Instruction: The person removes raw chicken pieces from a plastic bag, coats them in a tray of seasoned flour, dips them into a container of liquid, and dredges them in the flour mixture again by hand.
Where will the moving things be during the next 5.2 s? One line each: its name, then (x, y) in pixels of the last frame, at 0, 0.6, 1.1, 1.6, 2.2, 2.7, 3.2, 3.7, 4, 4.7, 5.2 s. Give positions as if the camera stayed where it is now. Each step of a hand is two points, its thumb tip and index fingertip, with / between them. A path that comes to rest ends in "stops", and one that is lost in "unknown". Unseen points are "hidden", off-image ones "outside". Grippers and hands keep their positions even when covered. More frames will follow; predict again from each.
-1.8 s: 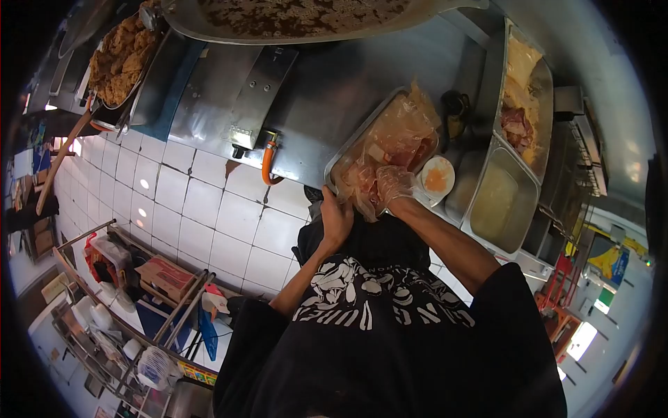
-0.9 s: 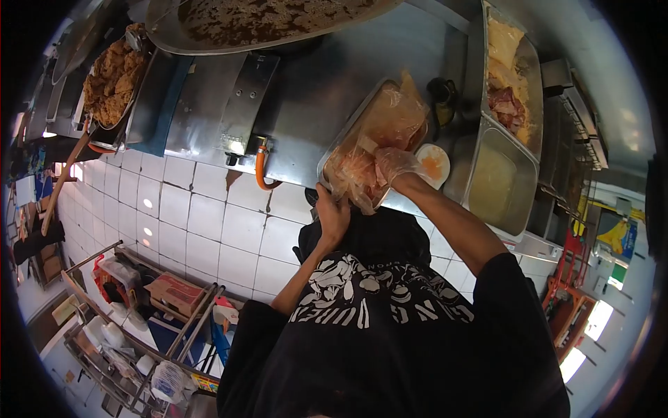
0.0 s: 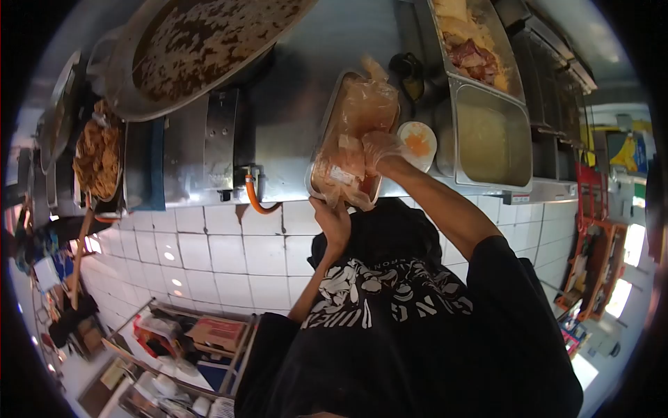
raw chicken piece: hidden (367, 142) (366, 143) (362, 135) (345, 126) (351, 139) (347, 142) (339, 144) (351, 147) (344, 140) (362, 146)
left hand: (339, 195)/(325, 192) (336, 193)/(323, 192) (343, 195)/(326, 186) (335, 194)/(319, 191) (333, 191)/(319, 189) (332, 190)/(318, 189) (330, 190)/(317, 188) stops
right hand: (378, 151)/(380, 146) (361, 137)/(360, 134) (361, 138)/(359, 132) (361, 134)/(356, 122) (346, 133)/(360, 132) (354, 131)/(360, 129) (346, 139)/(350, 133) (335, 142)/(334, 132) (343, 145)/(342, 139) (347, 138)/(336, 136) (366, 148)/(362, 141)

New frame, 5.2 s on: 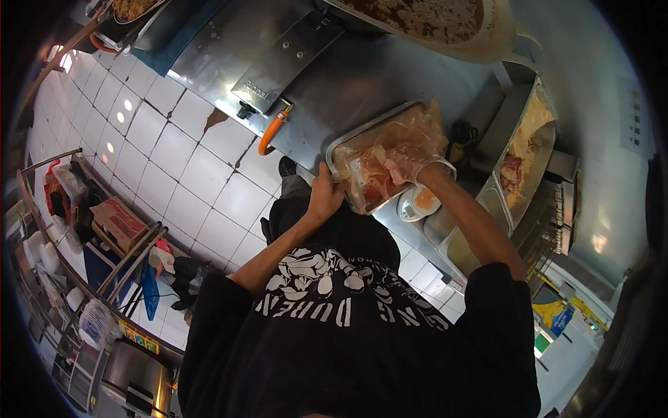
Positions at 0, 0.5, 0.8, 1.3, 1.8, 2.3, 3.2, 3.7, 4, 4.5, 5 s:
clear plastic bag of raw chicken: (384, 157) (386, 158) (387, 159) (392, 160) (393, 161) (391, 158) (411, 155) stops
raw chicken piece: (396, 168) (401, 172) (399, 170) (403, 168) (405, 166) (408, 167) (428, 193) (442, 227) (444, 221) (445, 199) (529, 198)
left hand: (347, 179)/(332, 173) (347, 180)/(334, 171) (346, 182)/(333, 167) (352, 194)/(340, 182) (354, 191)/(342, 179) (349, 190)/(338, 171) (385, 202)/(387, 169) (421, 222)/(437, 210) (423, 219)/(436, 206) (431, 204)/(434, 188) (388, 239)/(384, 230)
right hand: (399, 174)/(398, 165) (406, 167)/(400, 164) (399, 163)/(399, 159) (404, 158)/(403, 154) (404, 162)/(411, 155) (410, 168)/(409, 162) (427, 202)/(439, 202) (430, 227)/(456, 224) (435, 228)/(462, 219) (442, 213)/(450, 205) (531, 206)/(531, 199)

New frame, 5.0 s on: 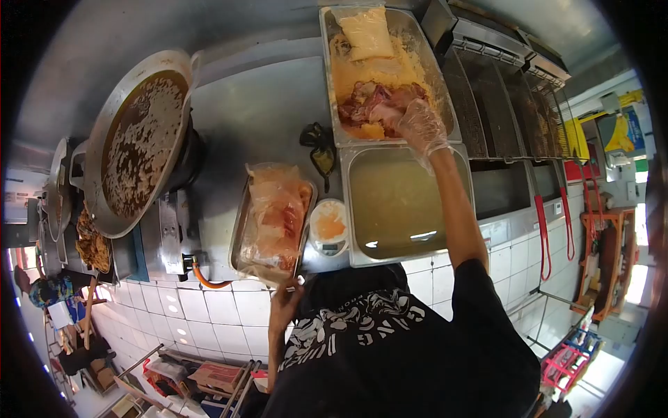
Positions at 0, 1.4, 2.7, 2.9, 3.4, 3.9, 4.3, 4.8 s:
pile of chicken pieces: (374, 106) (381, 101) (378, 100) (378, 100) (375, 102) (369, 108) (384, 110) (383, 117)
left hand: (300, 290)/(299, 284) (326, 328)/(322, 327) (339, 274)/(333, 280) (330, 226)/(326, 228) (340, 121)/(332, 123) (337, 126)/(333, 129) (339, 124)/(334, 130) (339, 125)/(337, 133)
right hand: (401, 117)/(398, 110) (370, 120)/(382, 124) (407, 17)/(414, 16) (396, 59)/(410, 67) (370, 77)/(378, 86) (335, 77)/(338, 78) (369, 95)/(365, 93) (393, 75)/(401, 87)

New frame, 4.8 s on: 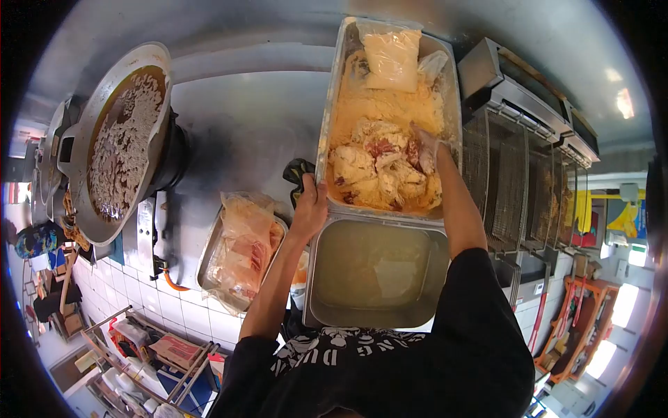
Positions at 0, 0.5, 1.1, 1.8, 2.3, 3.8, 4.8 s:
pile of chicken pieces: (383, 162) (378, 156) (369, 138) (379, 138) (373, 142) (388, 152) (385, 153)
right hand: (406, 121)/(413, 131) (380, 144)/(386, 131) (389, 128)/(388, 115) (356, 184)/(355, 179) (356, 141)/(367, 149) (397, 124)/(400, 135) (428, 119)/(438, 118)

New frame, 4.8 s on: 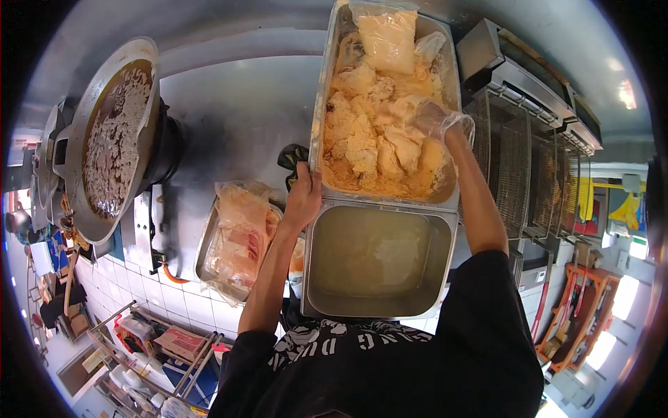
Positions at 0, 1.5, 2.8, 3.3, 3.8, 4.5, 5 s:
pile of chicken pieces: (382, 136) (376, 126) (382, 122) (378, 118) (369, 116) (372, 125) (372, 125)
handful of floured chicken: hidden hidden hidden hidden hidden (378, 149) (407, 167)
right hand: (426, 100)/(437, 99) (393, 146)/(398, 142) (404, 153)/(411, 155) (415, 163)/(414, 152) (374, 158)/(381, 153) (368, 157)/(378, 153) (409, 175)/(421, 174)

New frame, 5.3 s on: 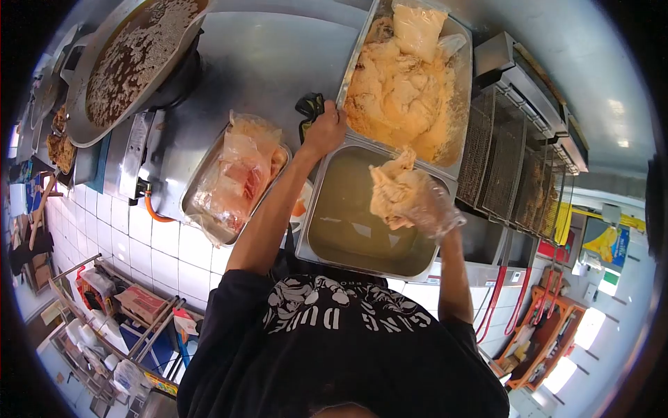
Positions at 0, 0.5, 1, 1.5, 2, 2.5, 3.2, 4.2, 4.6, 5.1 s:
pile of chicken pieces: (399, 89) (399, 89) (399, 89) (399, 89) (399, 89) (399, 89) (399, 89) (399, 89) (384, 91) (409, 89)
handful of floured chicken: (397, 190) (365, 203) (364, 202) (372, 205) (412, 225) (406, 225) (390, 223) (439, 61) stops
right hand: (400, 198)/(404, 195) (362, 218)/(370, 209) (355, 211)/(361, 210) (366, 218)/(370, 201) (426, 247)/(432, 225) (421, 247)/(428, 224) (402, 241)/(410, 220) (441, 45)/(446, 49) (399, 75)/(400, 68) (423, 116)/(420, 116)

